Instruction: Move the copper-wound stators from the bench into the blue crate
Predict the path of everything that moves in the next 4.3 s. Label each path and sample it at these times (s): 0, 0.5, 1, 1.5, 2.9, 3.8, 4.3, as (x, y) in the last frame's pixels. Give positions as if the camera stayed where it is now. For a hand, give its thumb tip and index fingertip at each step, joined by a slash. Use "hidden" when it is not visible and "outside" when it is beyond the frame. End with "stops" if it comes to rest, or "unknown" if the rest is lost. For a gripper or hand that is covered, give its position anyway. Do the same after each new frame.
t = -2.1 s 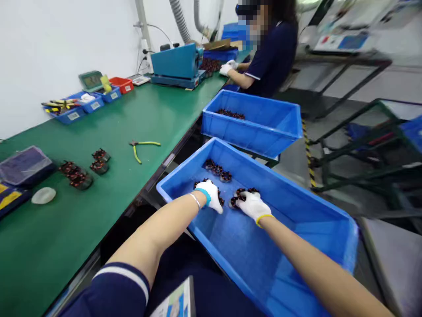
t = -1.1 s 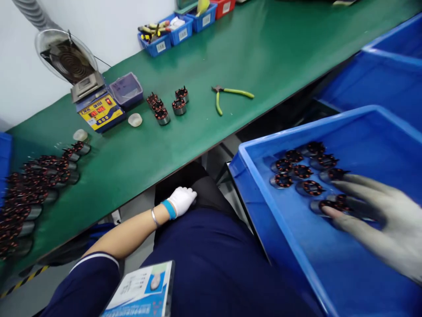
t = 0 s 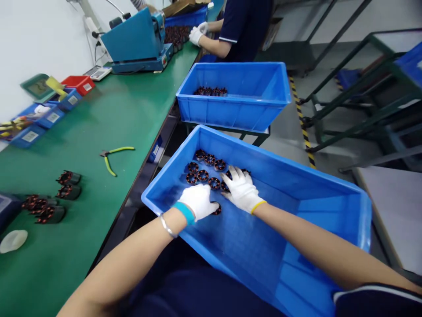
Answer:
bunch of copper-wound stators: (234, 180) (234, 179) (228, 175) (241, 177) (262, 186) stops
copper-wound stator: (216, 210) (213, 209) (213, 209) (213, 209) (279, 208) (268, 210) hidden
left hand: (218, 205)/(207, 196) (197, 218)/(187, 206) (191, 223)/(182, 212) (190, 224)/(182, 211) (186, 220)/(178, 210) stops
right hand: (223, 191)/(221, 173) (234, 195)/(239, 179) (221, 189)/(215, 178) (250, 191)/(250, 182) (280, 222)/(283, 220) (271, 211)/(275, 211) (258, 219)/(266, 213)

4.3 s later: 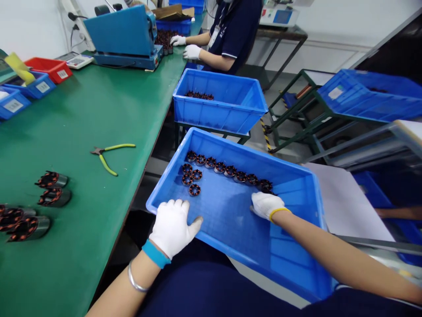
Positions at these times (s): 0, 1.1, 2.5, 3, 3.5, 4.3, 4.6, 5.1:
bunch of copper-wound stators: (191, 179) (202, 186) (242, 185) hidden hidden hidden hidden hidden
left hand: (200, 215)/(187, 209) (200, 215)/(187, 209) (197, 215)/(185, 209) (138, 268)/(112, 254) unknown
right hand: (252, 208)/(256, 202) (203, 199)/(196, 187) (231, 205)/(227, 200) unknown

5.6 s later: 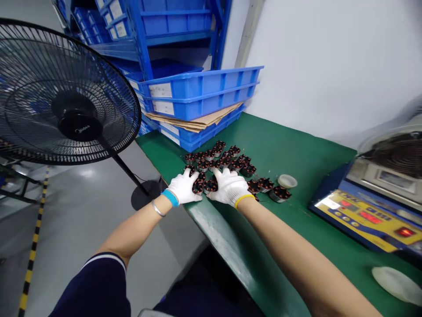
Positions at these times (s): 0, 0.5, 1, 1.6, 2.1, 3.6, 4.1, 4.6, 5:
bunch of copper-wound stators: (195, 181) (197, 180) (197, 182) (182, 170) (174, 194) hidden hidden hidden hidden
left hand: (201, 199)/(197, 173) (202, 200)/(200, 176) (201, 196)/(198, 179) (181, 160)/(181, 161) (159, 183)/(172, 182) unknown
right hand: (206, 194)/(213, 169) (206, 194)/(213, 171) (202, 196)/(212, 179) (199, 188)/(211, 175) (200, 186)/(210, 175) unknown

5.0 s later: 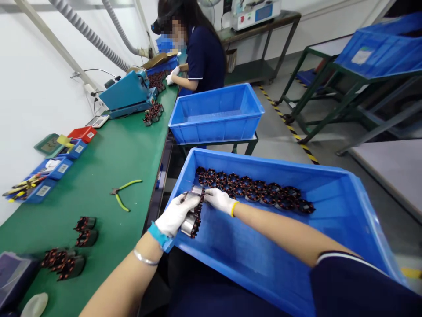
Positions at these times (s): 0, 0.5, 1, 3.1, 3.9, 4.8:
bunch of copper-wound stators: (193, 211) (203, 199) (199, 200) (221, 196) stops
left hand: (203, 199)/(199, 200) (215, 215)/(206, 198) (205, 209)/(193, 195) (219, 236)/(215, 235) (246, 223)/(236, 204) (201, 248)/(196, 225)
right hand: (204, 198)/(201, 198) (242, 224)/(245, 221) (242, 214)/(246, 207) (225, 235)/(220, 216) (265, 222)/(261, 204) (263, 228)/(269, 218)

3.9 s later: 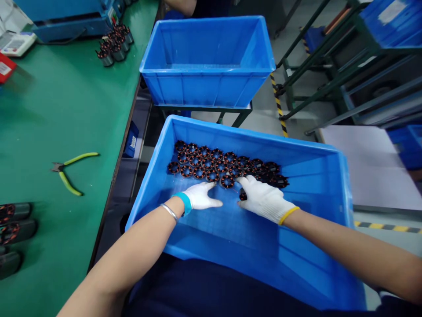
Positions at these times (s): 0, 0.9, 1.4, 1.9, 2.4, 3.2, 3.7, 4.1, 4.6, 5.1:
left hand: (223, 204)/(214, 182) (170, 249)/(167, 219) outside outside outside outside outside outside outside outside
right hand: (240, 202)/(239, 183) (237, 207)/(243, 196) unknown

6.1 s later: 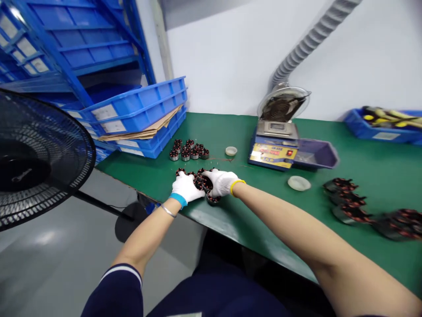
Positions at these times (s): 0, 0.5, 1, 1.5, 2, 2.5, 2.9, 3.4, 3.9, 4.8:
large bunch of copper-wound stators: (201, 182) (254, 179) hidden hidden hidden hidden hidden hidden hidden hidden
left hand: (204, 193)/(192, 182) (259, 195)/(242, 175) unknown
right hand: (208, 197)/(202, 175) (265, 204)/(265, 171) unknown

